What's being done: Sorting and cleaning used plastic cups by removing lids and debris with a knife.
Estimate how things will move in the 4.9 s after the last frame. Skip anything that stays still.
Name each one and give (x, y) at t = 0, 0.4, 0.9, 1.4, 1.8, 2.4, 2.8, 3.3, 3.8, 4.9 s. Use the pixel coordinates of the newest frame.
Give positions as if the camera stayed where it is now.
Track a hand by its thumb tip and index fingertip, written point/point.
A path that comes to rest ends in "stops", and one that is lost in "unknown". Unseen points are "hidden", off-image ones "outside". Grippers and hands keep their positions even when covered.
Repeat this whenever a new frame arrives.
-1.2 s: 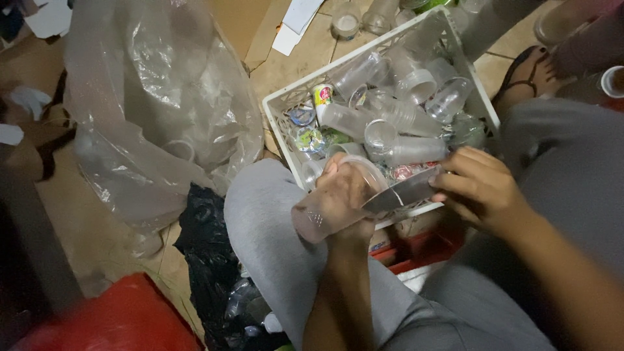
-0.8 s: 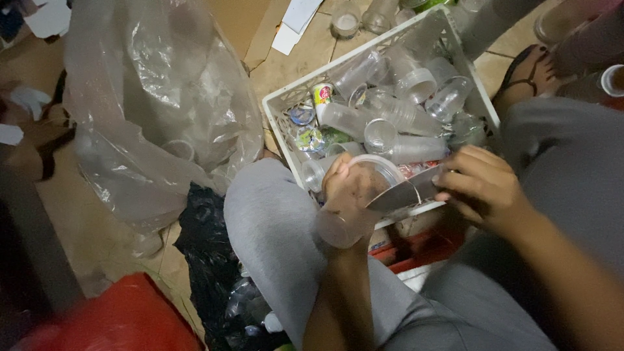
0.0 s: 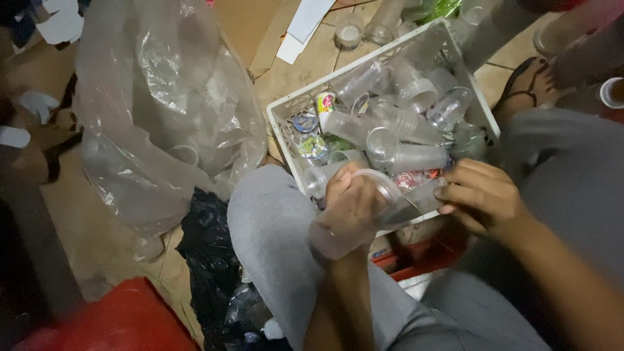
clear plastic cup: (354, 213) (375, 213) (369, 214) (389, 217) (405, 218) (443, 190) (418, 180) (411, 179) (417, 180) (409, 182)
kitchen knife with black handle: (425, 198) (426, 199) (426, 198) (446, 178) (471, 133) (491, 112) (503, 104) (496, 108) (503, 105) (511, 102)
left hand: (369, 179)/(378, 182) (376, 178)/(363, 178) (363, 183)/(371, 189) (389, 189)/(377, 178) (386, 189)/(388, 175) (384, 183)/(400, 164) (379, 168)/(392, 157) (373, 167)/(383, 156) (377, 167)/(386, 156) (372, 170)/(382, 157)
right hand: (437, 206)/(441, 192) (436, 208)/(439, 194) (438, 208)/(439, 193) (460, 182)/(462, 165) (451, 197)/(459, 133) (464, 167)/(472, 122) (469, 165)/(480, 116) (459, 176)/(475, 120) (466, 166)/(476, 115) (477, 159)/(494, 112)

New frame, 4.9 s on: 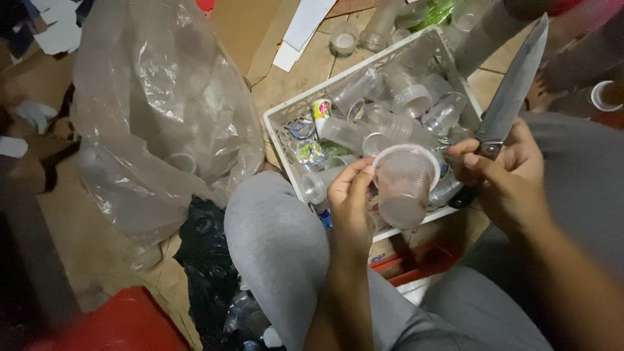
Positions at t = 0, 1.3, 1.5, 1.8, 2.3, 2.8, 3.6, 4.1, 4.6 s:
clear plastic cup: (405, 185) (388, 217) (387, 217) (386, 216) (392, 215) (403, 216) (405, 221) (428, 225) (390, 203)
kitchen knife with black handle: (504, 105) (450, 205) (450, 205) (450, 207) (452, 205) (464, 201) (454, 208) (478, 201) (479, 120)
left hand: (367, 173)/(378, 160) (372, 181)/(384, 175) (374, 180)/(383, 175) (373, 179)/(380, 174) (385, 179)/(391, 176) (386, 181)/(396, 178) (390, 182)/(400, 180) (409, 188)/(419, 186) (415, 202)/(382, 174)
right hand: (471, 162)/(488, 115) (478, 179)/(470, 165) (478, 178)/(471, 165) (478, 178)/(470, 165) (478, 177)/(472, 165) (493, 172)/(487, 157) (481, 179)/(474, 166) (514, 148)/(487, 135) (458, 169)/(453, 147)

